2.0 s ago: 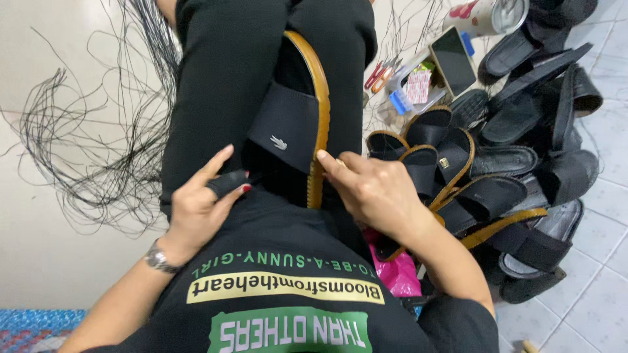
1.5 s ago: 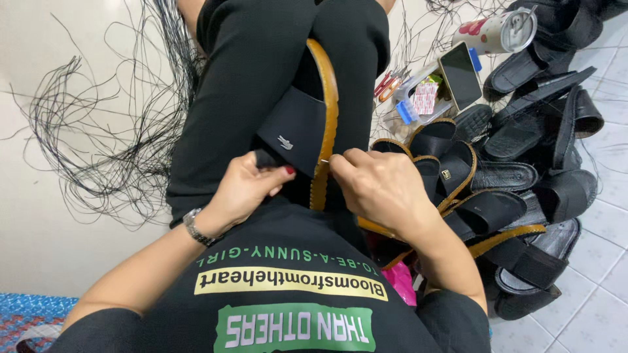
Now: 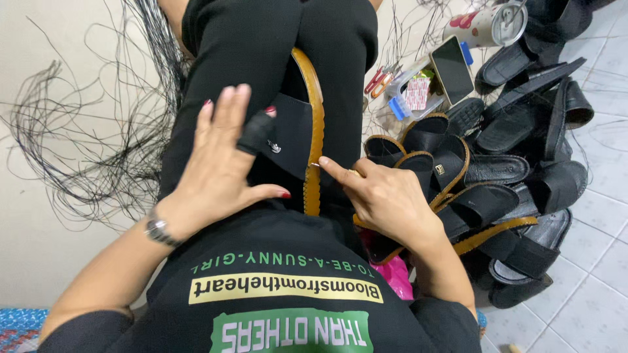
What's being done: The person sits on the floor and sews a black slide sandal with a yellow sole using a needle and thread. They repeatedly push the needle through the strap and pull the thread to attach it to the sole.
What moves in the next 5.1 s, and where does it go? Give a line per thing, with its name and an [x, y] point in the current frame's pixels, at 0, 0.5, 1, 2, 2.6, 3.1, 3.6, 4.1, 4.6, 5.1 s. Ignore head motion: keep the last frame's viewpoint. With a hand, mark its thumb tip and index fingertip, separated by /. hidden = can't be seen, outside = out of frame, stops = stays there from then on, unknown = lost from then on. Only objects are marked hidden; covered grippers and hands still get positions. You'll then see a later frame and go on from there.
black slide sandal with yellow sole and silver logo: [294, 132] [295, 131] [295, 132] [295, 132] [295, 132] [295, 132] [295, 132] [295, 126] [375, 151] [365, 148]
wooden-handled sewing awl: [345, 172] [336, 169] [327, 168] [360, 183] [466, 174] [385, 165] [366, 172] [325, 193] [421, 198] [414, 203]
black sewing thread strand: hidden hidden [264, 180] [251, 166] [238, 161] [344, 158] [330, 164] [330, 177] [329, 193] hidden
left hand: [281, 195]/[268, 107] [310, 195]/[294, 112] [240, 196]/[240, 183] [235, 167]/[228, 146] [130, 148]/[119, 137] [257, 189]/[248, 189] [253, 188]/[246, 175] [158, 161]/[145, 191] [359, 242]/[341, 142] [324, 235]/[324, 168]
right hand: [348, 184]/[324, 159] [339, 181]/[316, 156] [328, 178]/[328, 167] [337, 185]/[333, 168] [444, 172]/[437, 168] [365, 162]/[374, 148] [335, 162]/[337, 168] [294, 199]/[334, 135] [396, 192]/[401, 148] [379, 198]/[397, 145]

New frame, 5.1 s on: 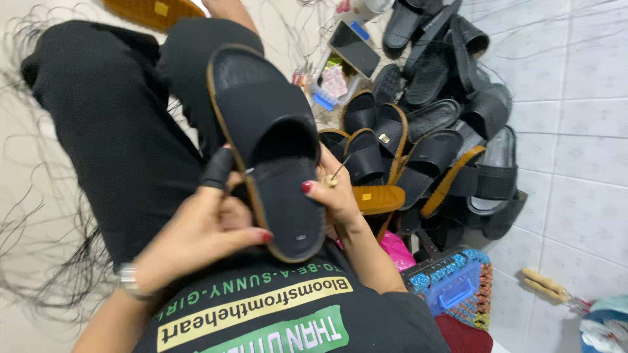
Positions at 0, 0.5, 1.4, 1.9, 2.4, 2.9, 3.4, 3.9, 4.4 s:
black slide sandal with yellow sole and silver logo: [270, 149] [199, 159] [209, 159] [202, 166] stops
wooden-handled sewing awl: [334, 178] [255, 212] [260, 168] [244, 175] [233, 176] [279, 175] [272, 184] [273, 186] [509, 111]
black sewing thread strand: hidden hidden hidden hidden [214, 208] [180, 199] [165, 204] [174, 204] [267, 171]
left hand: [265, 240]/[247, 182] [111, 223]/[93, 197] [247, 206]/[195, 136] [211, 215]/[168, 182] [209, 214]/[207, 204] [177, 210]/[169, 200] [166, 211]/[156, 199] [164, 212]/[154, 202] [142, 229]/[126, 205]
right hand: [298, 187]/[300, 136] [231, 220]/[226, 169] [274, 182]/[234, 164] [246, 182]/[232, 170] [244, 176]/[238, 177] [298, 179]/[283, 170] [246, 197]/[253, 202] [269, 183]/[253, 171] [492, 97]/[491, 116]

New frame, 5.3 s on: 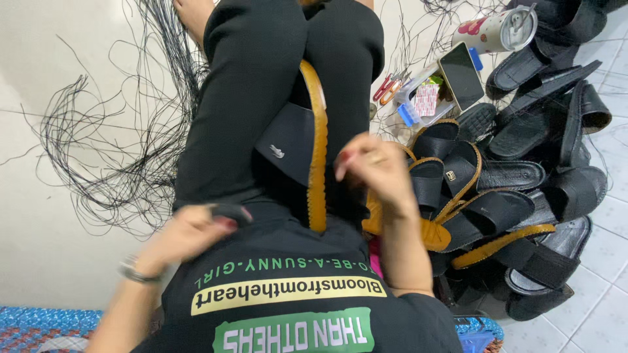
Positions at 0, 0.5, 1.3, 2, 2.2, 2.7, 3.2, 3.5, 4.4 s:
wooden-handled sewing awl: [371, 160] [353, 166] [344, 166] [326, 165] [328, 161] [356, 176] [350, 171] [347, 168] [327, 166]
black sewing thread strand: [331, 165] [337, 154] [349, 136] [280, 187] [289, 174] hidden hidden hidden [284, 179]
left hand: [208, 205]/[183, 229] [300, 201]/[288, 106] [317, 192]/[301, 114] [259, 201]/[270, 187] [283, 174]/[281, 166] [234, 172]/[239, 160] [316, 203]/[300, 114] [318, 203]/[303, 112] [275, 186]/[279, 174]
right hand: [339, 158]/[339, 161] [354, 176]/[326, 155] [352, 185]/[324, 152] [341, 180]/[328, 165] [342, 168]/[335, 166] [375, 190]/[353, 163] [366, 191]/[332, 158] [343, 182]/[329, 151] [336, 175]/[333, 173]

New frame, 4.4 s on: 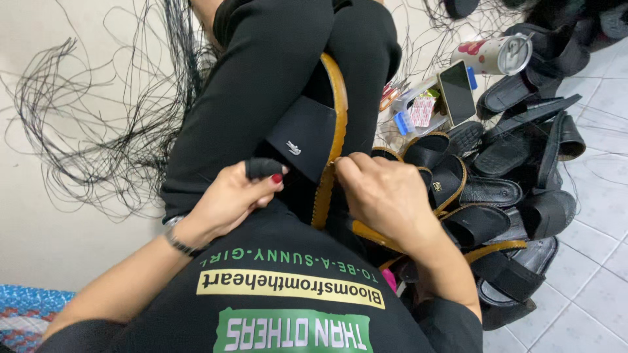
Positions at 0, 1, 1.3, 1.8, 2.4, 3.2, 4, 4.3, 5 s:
wooden-handled sewing awl: [339, 165] [384, 181] [423, 196] [361, 177] [406, 176] [364, 173] [362, 176] [355, 167] [368, 173]
black sewing thread strand: [289, 174] [346, 182] [353, 176] [343, 157] [352, 164] [331, 160] hidden hidden [284, 182]
left hand: [280, 180]/[285, 168] [263, 167]/[261, 148] [267, 168]/[262, 146] [228, 149]/[227, 135] [257, 180]/[256, 174] [263, 223]/[226, 232] [320, 197]/[322, 109] [320, 186]/[331, 113] [254, 198]/[272, 184]
right hand: [347, 175]/[344, 173] [350, 195]/[356, 185] [396, 216]/[400, 215] [373, 174]/[362, 152] [375, 156]/[392, 142] [336, 159]/[338, 167] [363, 189]/[339, 153] [338, 165]/[346, 157] [332, 182]/[327, 154]

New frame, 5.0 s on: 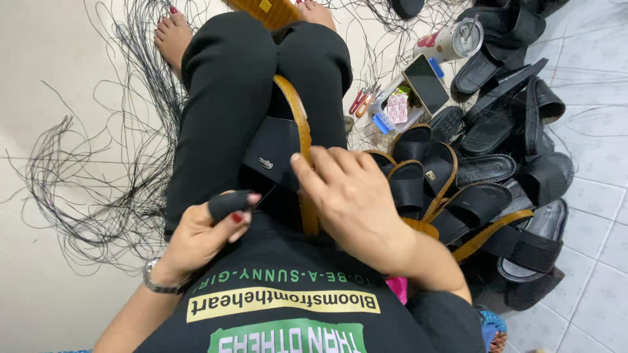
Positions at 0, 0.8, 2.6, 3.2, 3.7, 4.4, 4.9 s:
wooden-handled sewing awl: [340, 170] [354, 174] [611, 178] [367, 168] [350, 147] [336, 155] [343, 165]
black sewing thread strand: [267, 194] [271, 200] [335, 166] [323, 166] [318, 156] [316, 165] [314, 171]
left hand: [243, 215]/[256, 199] [268, 205]/[270, 198] [100, 216]/[96, 215] [251, 186]/[242, 147] [220, 208]/[200, 223] [268, 189]/[246, 152] [259, 197]/[229, 212]
right hand: [305, 183]/[293, 159] [277, 199]/[277, 194] [612, 151]/[606, 183] [342, 172]/[340, 179] [326, 147]/[325, 130] [337, 169]/[321, 139] [316, 167]/[318, 171]

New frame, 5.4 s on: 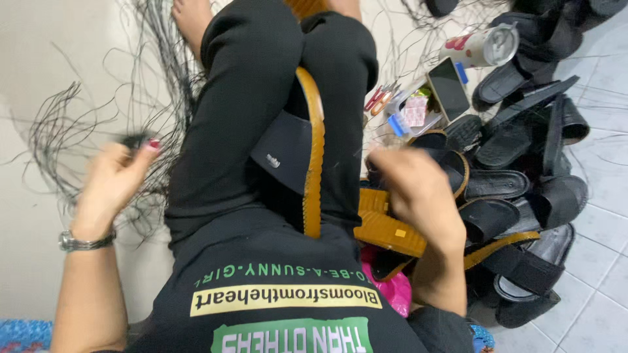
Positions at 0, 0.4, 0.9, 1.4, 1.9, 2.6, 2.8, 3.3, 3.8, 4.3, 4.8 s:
black slide sandal with yellow sole and silver logo: [293, 152] [299, 153] [306, 155] [304, 151] [300, 152] [297, 153] [297, 153] [297, 153] [308, 153] [305, 155] [301, 154]
wooden-handled sewing awl: [388, 172] [350, 175] [348, 175] [337, 170] [337, 171] [328, 170] [327, 167] [341, 178] [381, 194] [354, 178] [334, 171]
black sewing thread strand: [341, 165] hidden hidden hidden hidden [259, 208] [276, 196] [244, 185] hidden hidden hidden
left hand: [156, 146]/[130, 174] [296, 204]/[284, 116] [321, 206]/[289, 159] [317, 201]/[306, 133] [312, 200]/[305, 129] [241, 227]/[249, 217] [271, 191]/[271, 179] [223, 188]/[222, 175] [314, 210]/[290, 171] [312, 209]/[294, 145] [312, 209]/[304, 128]
right hand: [393, 174]/[375, 155] [358, 188]/[326, 163] [358, 191]/[328, 161] [343, 181]/[328, 169] [339, 181]/[322, 164] [336, 184]/[330, 169] [334, 175]/[340, 175] [357, 188]/[338, 176] [407, 216]/[384, 180] [364, 190]/[330, 166] [340, 181]/[319, 161]

